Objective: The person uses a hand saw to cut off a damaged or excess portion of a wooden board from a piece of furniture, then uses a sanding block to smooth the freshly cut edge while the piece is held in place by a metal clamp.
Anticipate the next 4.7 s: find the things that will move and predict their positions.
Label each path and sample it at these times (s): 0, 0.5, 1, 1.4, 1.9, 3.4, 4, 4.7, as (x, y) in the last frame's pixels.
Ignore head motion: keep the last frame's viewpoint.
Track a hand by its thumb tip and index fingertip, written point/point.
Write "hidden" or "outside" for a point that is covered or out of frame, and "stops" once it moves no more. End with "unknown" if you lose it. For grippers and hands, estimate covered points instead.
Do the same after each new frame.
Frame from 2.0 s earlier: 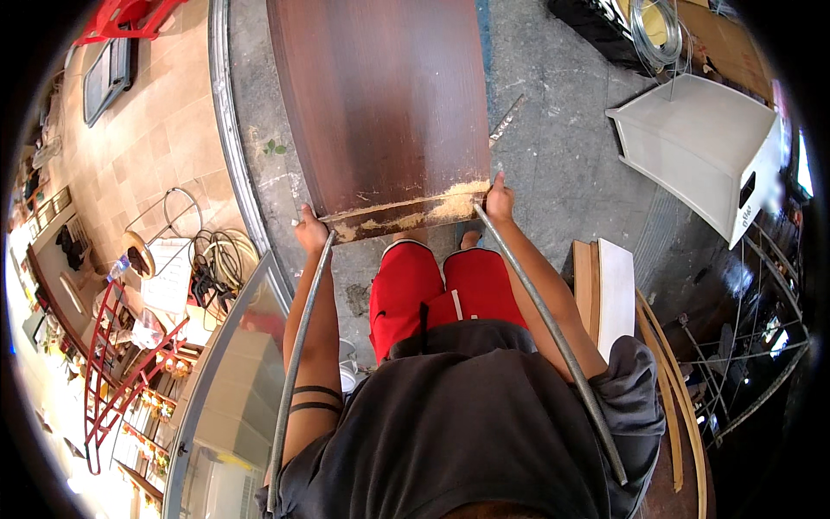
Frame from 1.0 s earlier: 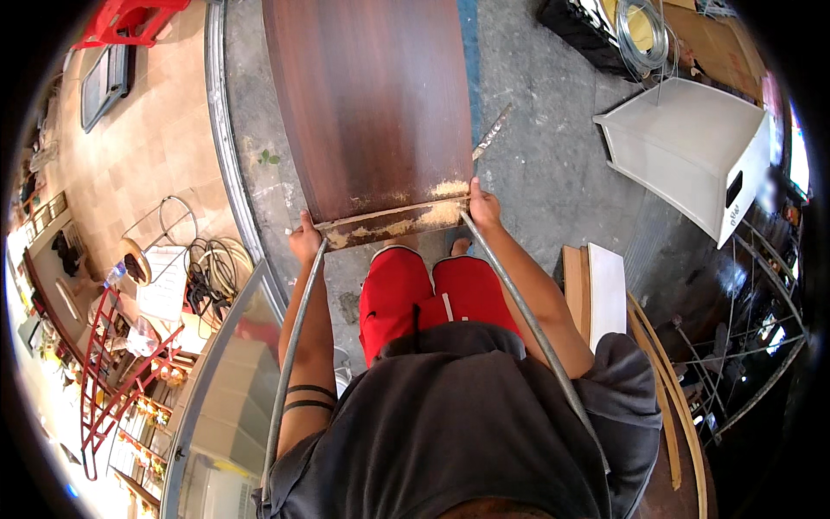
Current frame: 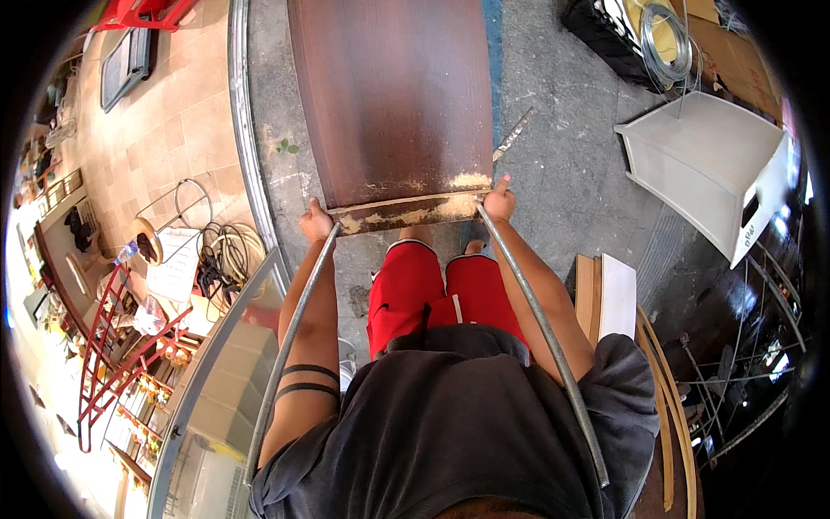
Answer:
left hand: (313, 198)/(323, 215) (309, 201)/(323, 216) (311, 199)/(323, 219) (315, 202)/(324, 220) (310, 209)/(322, 226) (318, 210)/(327, 222) (310, 216)/(318, 230) (317, 207)/(324, 222)
right hand: (506, 174)/(490, 195) (502, 174)/(490, 199) (502, 175)/(489, 196) (509, 180)/(497, 203) (504, 176)/(492, 198) (513, 182)/(505, 204) (511, 178)/(504, 195) (508, 178)/(504, 195)

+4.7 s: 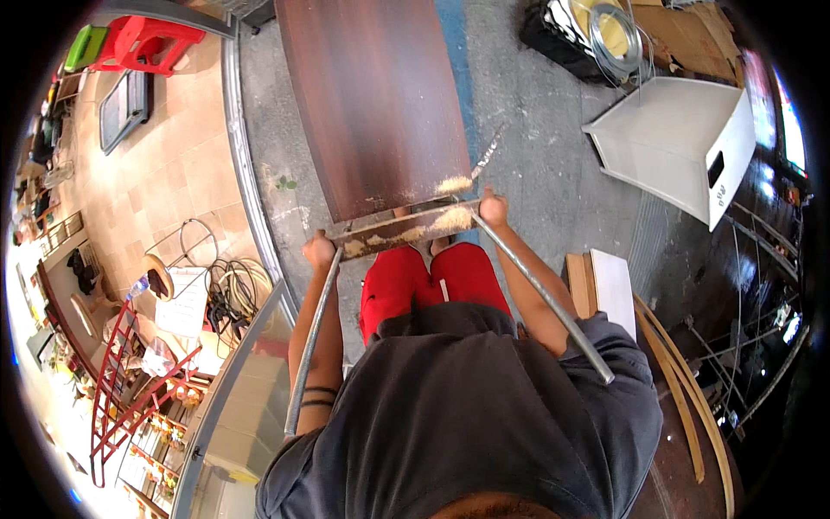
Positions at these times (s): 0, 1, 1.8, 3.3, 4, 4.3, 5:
narrow brown wooden strip with holes: (405, 230) (404, 227) (406, 242) (335, 160) (348, 328) (364, 318) (383, 320)
left hand: (322, 230)/(330, 243) (320, 227)/(328, 238) (313, 239)/(318, 250) (158, 471)/(172, 436) (340, 404)/(346, 402) (366, 369)/(373, 371) (372, 357)/(379, 357)
right hand: (486, 186)/(485, 202) (480, 183)/(477, 201) (499, 189)/(494, 212) (759, 326)/(695, 323) (494, 309)/(500, 293) (517, 293)/(524, 281) (522, 319)/(529, 311)

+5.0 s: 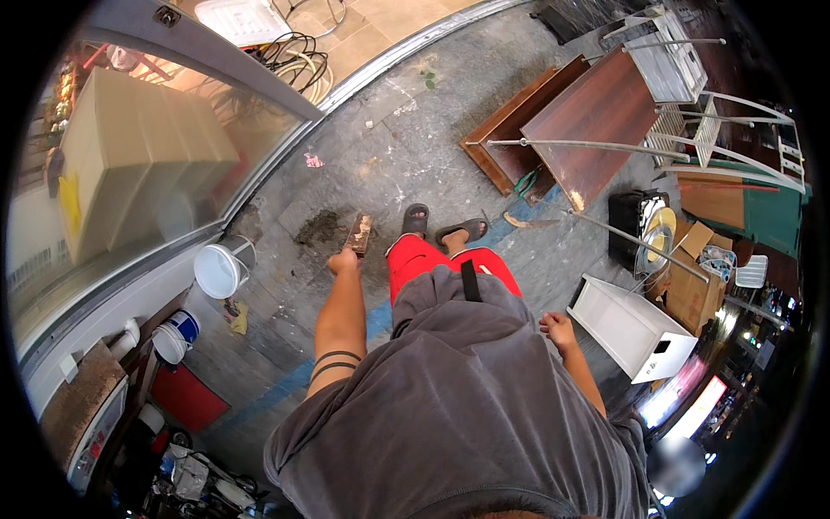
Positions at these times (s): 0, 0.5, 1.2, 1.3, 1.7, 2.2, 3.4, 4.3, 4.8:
narrow brown wooden strip with holes: (359, 235) (393, 198) stops
left hand: (349, 244)/(347, 253) (382, 257)/(383, 260) (437, 274)/(429, 277) (436, 275)/(424, 279) (476, 278)/(462, 277) (509, 270)/(497, 268) (512, 325)/(502, 328) (518, 347)/(509, 350) (492, 262)/(482, 257)
right hand: (544, 314)/(542, 317) (547, 313)/(545, 316) (564, 348)/(558, 341) (607, 356)/(600, 342) (686, 480)/(680, 481) (709, 459)/(706, 457) (603, 303)/(604, 302) (560, 333)/(555, 334) (520, 315)/(514, 325)

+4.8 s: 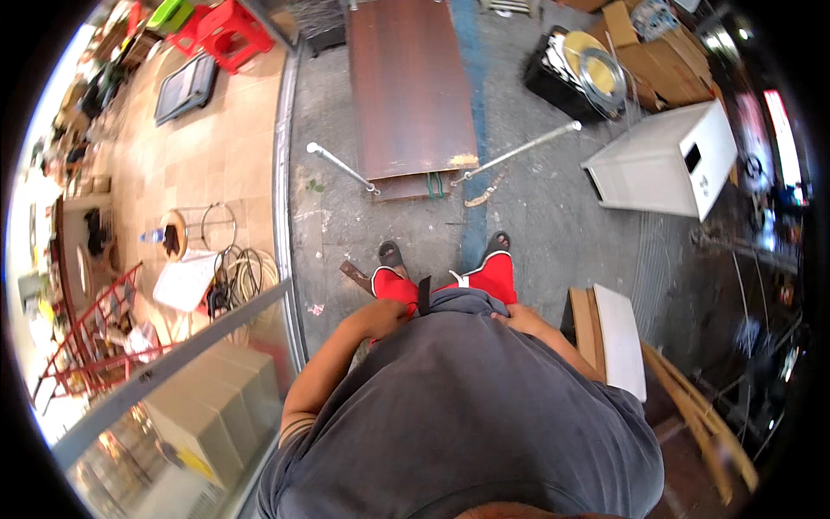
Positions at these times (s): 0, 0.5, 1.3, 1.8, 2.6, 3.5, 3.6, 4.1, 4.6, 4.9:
green-handled pliers: (434, 184) (434, 184) (434, 184) (434, 184) (434, 184) (434, 184) (434, 184) (434, 184) (436, 184) (423, 161)
left hand: (407, 319)/(403, 318) (346, 240)/(337, 239) (279, 209)/(276, 203) (274, 188)/(273, 192) (281, 178)/(272, 185) (279, 212)/(278, 205) (285, 211)/(284, 206) (335, 197)/(336, 194) (422, 191)/(433, 190) (416, 168)/(420, 164)
right hand: (492, 316)/(505, 319) (491, 271)/(502, 265) (340, 281)/(359, 284) (328, 260)/(344, 269) (331, 253)/(348, 259) (421, 245)/(420, 249) (435, 238)/(432, 241) (470, 205)/(475, 213) stops

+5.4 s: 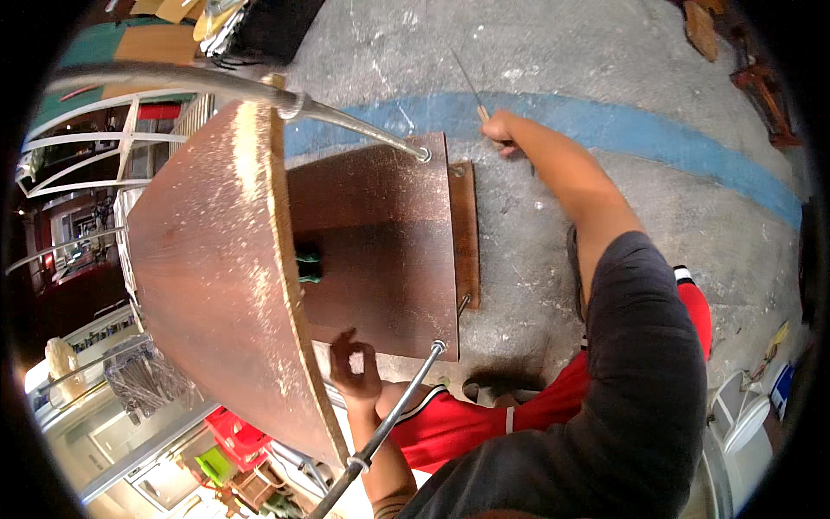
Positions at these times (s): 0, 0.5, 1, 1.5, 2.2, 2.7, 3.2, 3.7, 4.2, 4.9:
narrow brown wooden strip with holes: (659, 483) (659, 483) (659, 483) (659, 483) (659, 483) (649, 333) (672, 281) (446, 29) (406, 42) (413, 49)
hand saw with wooden handle: (480, 106) (517, 386) (470, 418) (333, 447) (376, 255) (358, 278) (367, 327) (360, 322) (379, 294) (390, 286)
left hand: (366, 349)/(352, 334) (428, 401)/(427, 388) (474, 422)/(482, 408) (342, 472)/(341, 455) (391, 286)/(387, 275) (375, 320)/(371, 320) (391, 348)/(389, 354) (382, 354)/(381, 349) (389, 352)/(395, 333) (392, 336)/(403, 325)
right hand: (482, 131)/(489, 135) (558, 380)/(559, 383) (501, 454)/(506, 428) (507, 412)/(524, 386) (695, 320)/(697, 316) (617, 322)/(632, 333) (647, 256)/(662, 262) (423, 29)/(446, 13) (386, 55)/(414, 39) (395, 56)/(410, 49)

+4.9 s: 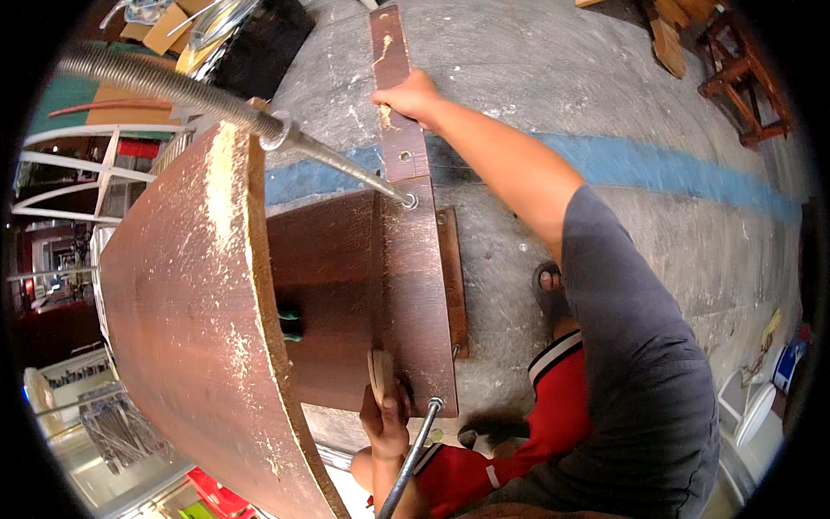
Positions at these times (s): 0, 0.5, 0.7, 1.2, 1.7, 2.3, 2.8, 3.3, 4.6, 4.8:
narrow brown wooden strip with holes: (396, 88) (394, 86) (395, 85) (396, 84) (397, 86) (398, 87) (397, 89) (399, 93) (532, 145) (587, 189)
hand saw with wooden handle: (380, 344) (387, 333) (387, 333) (386, 319) (383, 305) (385, 255) (378, 271) (378, 291) (376, 310) (385, 306)
left hand: (385, 396)/(394, 383) (392, 389)/(402, 378) (392, 390)/(399, 374) (389, 376)/(404, 374) (387, 360)/(402, 362) (390, 310)/(399, 321) (382, 324)/(400, 335) (380, 346)/(402, 360) (383, 363)/(398, 375) (388, 363)/(405, 376)
right hand: (375, 98)/(389, 91) (376, 96)/(389, 88) (375, 97)/(391, 91) (376, 96)/(391, 91) (378, 94)/(389, 90) (390, 77)/(402, 85) (390, 80)/(404, 88) (391, 82)/(403, 91) (524, 126)/(530, 131) (585, 172)/(601, 176)

